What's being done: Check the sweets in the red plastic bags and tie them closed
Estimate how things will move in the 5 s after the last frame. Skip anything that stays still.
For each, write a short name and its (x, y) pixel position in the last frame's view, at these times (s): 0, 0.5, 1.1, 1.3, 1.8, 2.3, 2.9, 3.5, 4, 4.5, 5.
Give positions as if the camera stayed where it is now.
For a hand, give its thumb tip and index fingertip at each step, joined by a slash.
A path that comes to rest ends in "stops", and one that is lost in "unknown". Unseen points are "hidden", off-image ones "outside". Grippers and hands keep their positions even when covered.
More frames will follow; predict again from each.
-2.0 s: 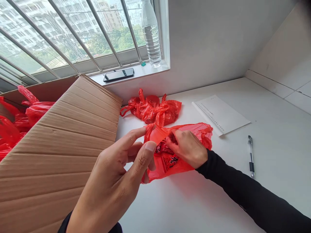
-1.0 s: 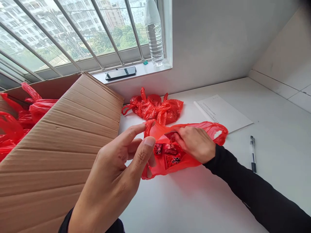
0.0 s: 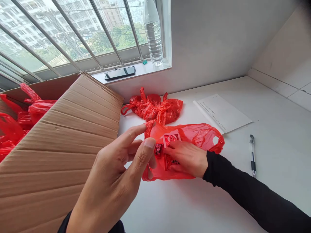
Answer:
left hand: (157, 142)/(155, 125) (156, 143)/(156, 129) (162, 148)/(166, 136) (160, 145)/(163, 133) (158, 146)/(159, 131) (156, 142)/(156, 131) (158, 141)/(156, 129) (157, 143)/(157, 130) (157, 143)/(157, 130) stops
right hand: (173, 164)/(169, 156) (169, 165)/(167, 159) (172, 154)/(171, 154) (164, 152)/(165, 149) (164, 153)/(165, 149) (179, 152)/(176, 150) (176, 150)/(169, 149) (174, 155)/(174, 159) (172, 163)/(175, 158) (170, 159)/(178, 161) (170, 154)/(176, 160)

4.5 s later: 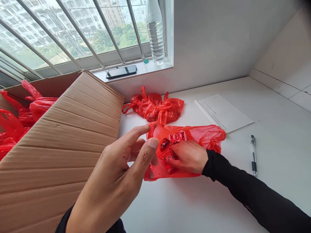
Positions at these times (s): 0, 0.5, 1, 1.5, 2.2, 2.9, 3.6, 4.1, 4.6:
red wrapped sweets: (170, 150) (169, 153) (169, 154) (171, 153) (175, 151) (178, 152) (173, 150) stops
left hand: (159, 142)/(159, 131) (159, 144)/(159, 130) (161, 145)/(162, 134) (161, 146)/(162, 133) (162, 146)/(162, 133) (161, 150)/(163, 135) (160, 150)/(163, 133) (162, 149)/(162, 132) (162, 148)/(162, 132)
right hand: (170, 158)/(178, 160) (171, 153)/(176, 159) (176, 148)/(172, 144) unknown

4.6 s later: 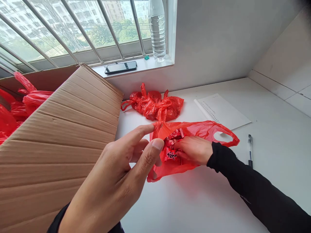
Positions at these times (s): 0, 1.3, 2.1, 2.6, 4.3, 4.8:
right hand: (179, 153)/(177, 154) (181, 158)/(172, 146) (173, 153)/(167, 150) (176, 158)/(173, 147) (185, 138)/(183, 139) (188, 160)/(181, 149)

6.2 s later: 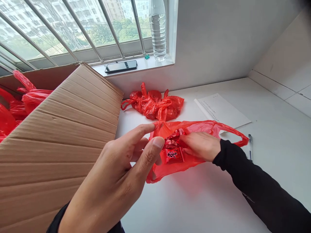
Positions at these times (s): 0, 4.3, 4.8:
left hand: (163, 145)/(166, 129) outside/(173, 224) unknown

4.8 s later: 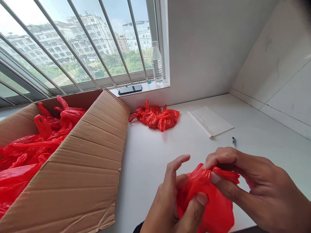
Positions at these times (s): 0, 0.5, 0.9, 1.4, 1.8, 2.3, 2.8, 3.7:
red plastic bag of sweets: (208, 201) (204, 204) (211, 204) (191, 199) (195, 205) (196, 202) (200, 205) (196, 198)
left hand: (203, 192)/(193, 170) (218, 204)/(204, 175) (209, 175)/(209, 204) (182, 162)/(190, 171) (200, 188)/(195, 192) (187, 187)/(194, 184) (176, 180)/(190, 172) (176, 182)/(186, 166)
right hand: (207, 179)/(205, 176) (204, 188)/(188, 176) (207, 173)/(191, 155) (200, 173)/(194, 171) (189, 170)/(176, 162) (187, 170)/(186, 183) (188, 179)/(184, 186) (186, 164)/(186, 173)

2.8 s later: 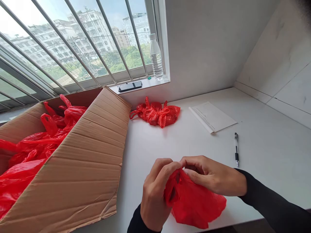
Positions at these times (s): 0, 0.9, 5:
red plastic bag of sweets: (194, 199) (191, 193) outside
left hand: (173, 175)/(185, 168) (172, 177)/(182, 162) outside
right hand: (183, 174)/(179, 181) (182, 160)/(182, 169) unknown

